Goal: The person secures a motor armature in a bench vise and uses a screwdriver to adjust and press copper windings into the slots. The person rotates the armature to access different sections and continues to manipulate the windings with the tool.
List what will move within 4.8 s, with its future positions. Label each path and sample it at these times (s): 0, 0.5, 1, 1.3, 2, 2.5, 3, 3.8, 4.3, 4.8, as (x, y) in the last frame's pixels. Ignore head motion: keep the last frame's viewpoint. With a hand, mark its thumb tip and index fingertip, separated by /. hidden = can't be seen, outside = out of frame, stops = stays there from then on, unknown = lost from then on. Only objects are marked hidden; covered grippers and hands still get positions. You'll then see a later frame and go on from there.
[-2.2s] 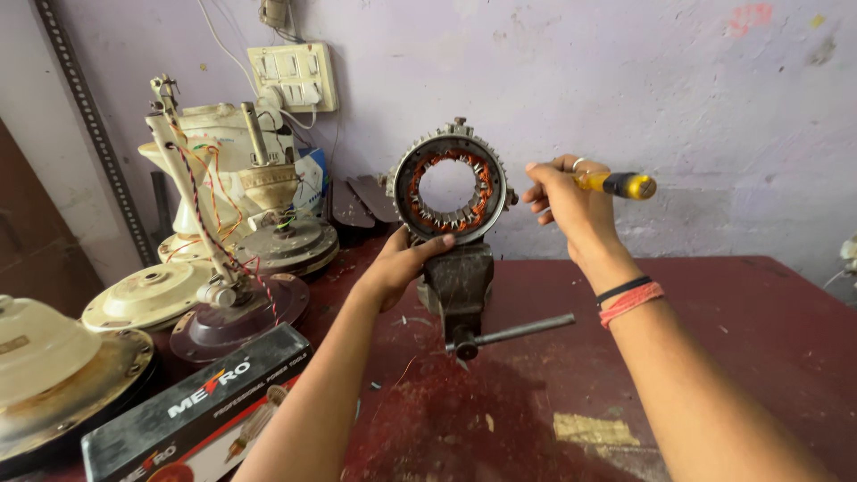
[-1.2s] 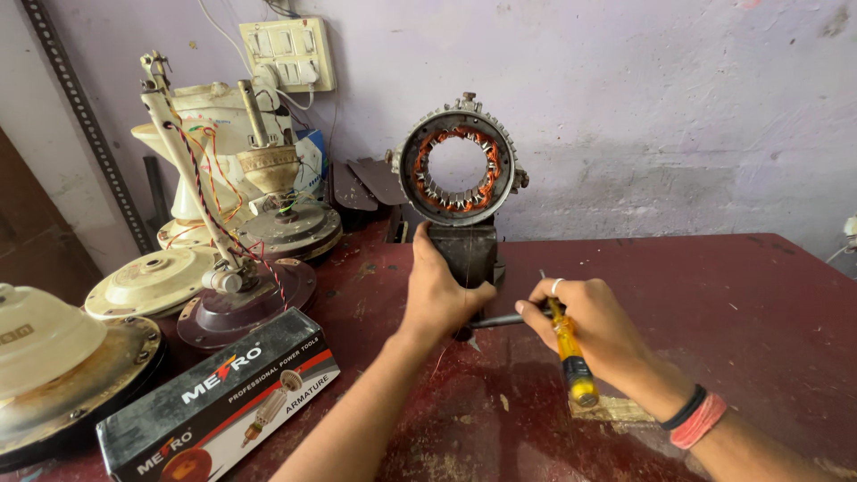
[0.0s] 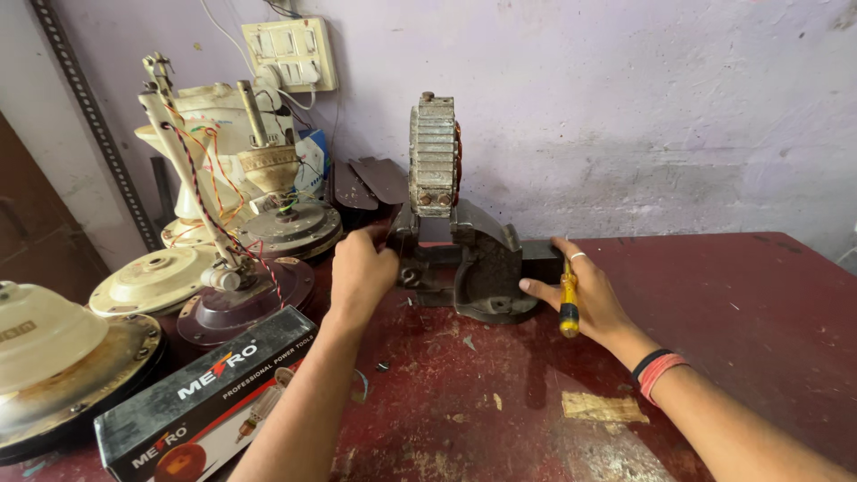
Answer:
yellow-handled screwdriver: (569, 295) (567, 277) (532, 332) (517, 339) (638, 347) (610, 161) (596, 161) (582, 173) stops
dark metal bench vise: (479, 265) (477, 269) (481, 269) (471, 271) (477, 303) stops
ring-shaped motor stator with copper windings: (435, 155) (428, 157) (443, 160) (446, 156) (463, 165) stops
left hand: (386, 247)/(385, 229) (435, 245)/(396, 212) (474, 261)/(438, 256) (459, 252)/(442, 247) (453, 241)/(445, 269) (447, 244)/(455, 269) (443, 241)/(458, 261) (445, 240)/(461, 259) (448, 241)/(461, 258) (433, 229)/(399, 233)
right hand: (527, 285)/(559, 241) (525, 266)/(552, 246) (507, 320)/(534, 291) (496, 329)/(529, 318) (519, 259)/(536, 291) (516, 186)/(515, 187) (495, 196)/(498, 195) (487, 201)/(492, 204) stops

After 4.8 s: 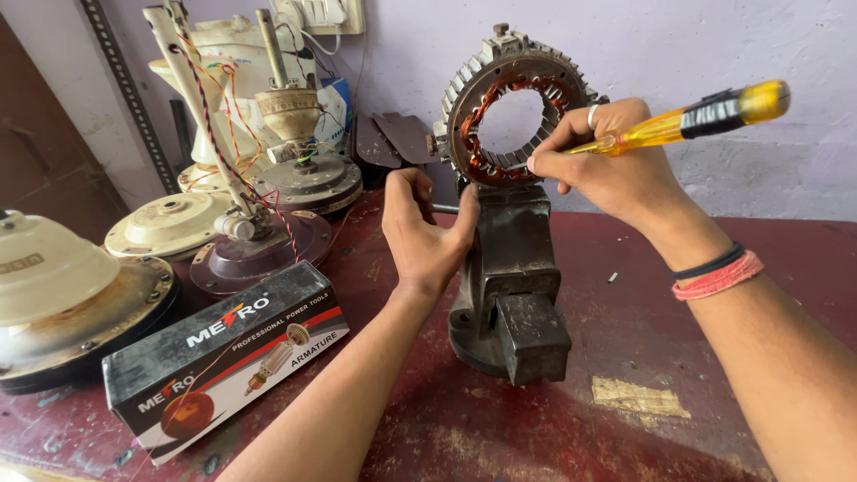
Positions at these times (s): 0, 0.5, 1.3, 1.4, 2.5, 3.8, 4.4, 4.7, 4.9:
yellow-handled screwdriver: (648, 134) (643, 129) (653, 121) (654, 120) (659, 153) (666, 145) (680, 163) (666, 170) (666, 171)
left hand: (469, 188)/(431, 190) (450, 169)/(451, 119) (495, 189)/(487, 145) (495, 190)/(488, 146) (504, 176)/(493, 152) (506, 177)/(500, 150) stops
right hand: (534, 160)/(540, 166) (533, 158)/(538, 165) (529, 155)/(534, 160) (530, 155)/(535, 160) (539, 162)/(546, 170) (541, 163)/(549, 166) (552, 167)/(557, 165) (546, 171)/(550, 169) (545, 172)/(550, 173)

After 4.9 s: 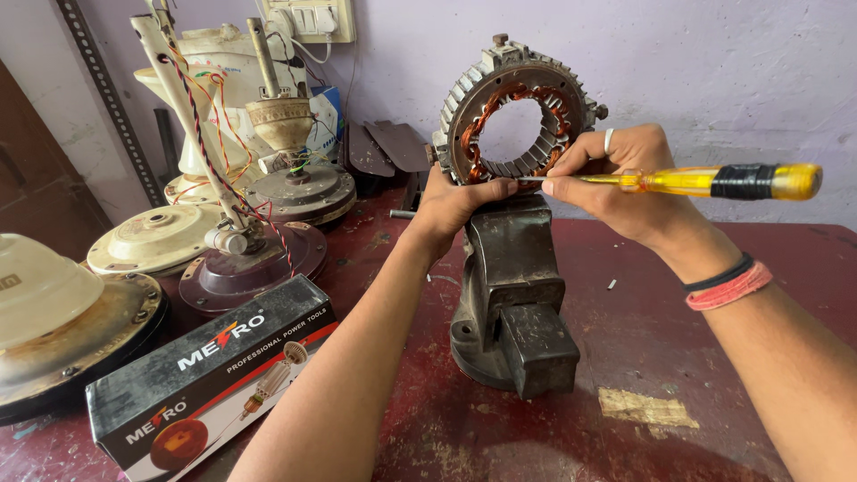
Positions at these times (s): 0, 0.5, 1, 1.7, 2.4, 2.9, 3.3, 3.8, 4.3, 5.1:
yellow-handled screwdriver: (674, 181) (657, 220) (651, 239) (622, 268) (630, 264) (655, 164) (671, 141) (664, 141) (668, 137) (666, 144)
right hand: (550, 182)/(555, 182) (549, 194)/(558, 200) (553, 197)/(559, 199) (546, 202)/(553, 206) (543, 199)/(556, 206) (538, 169)/(537, 174) (552, 152)/(546, 164) (550, 154)/(547, 167) (545, 159)/(548, 173) (553, 161)/(546, 171)

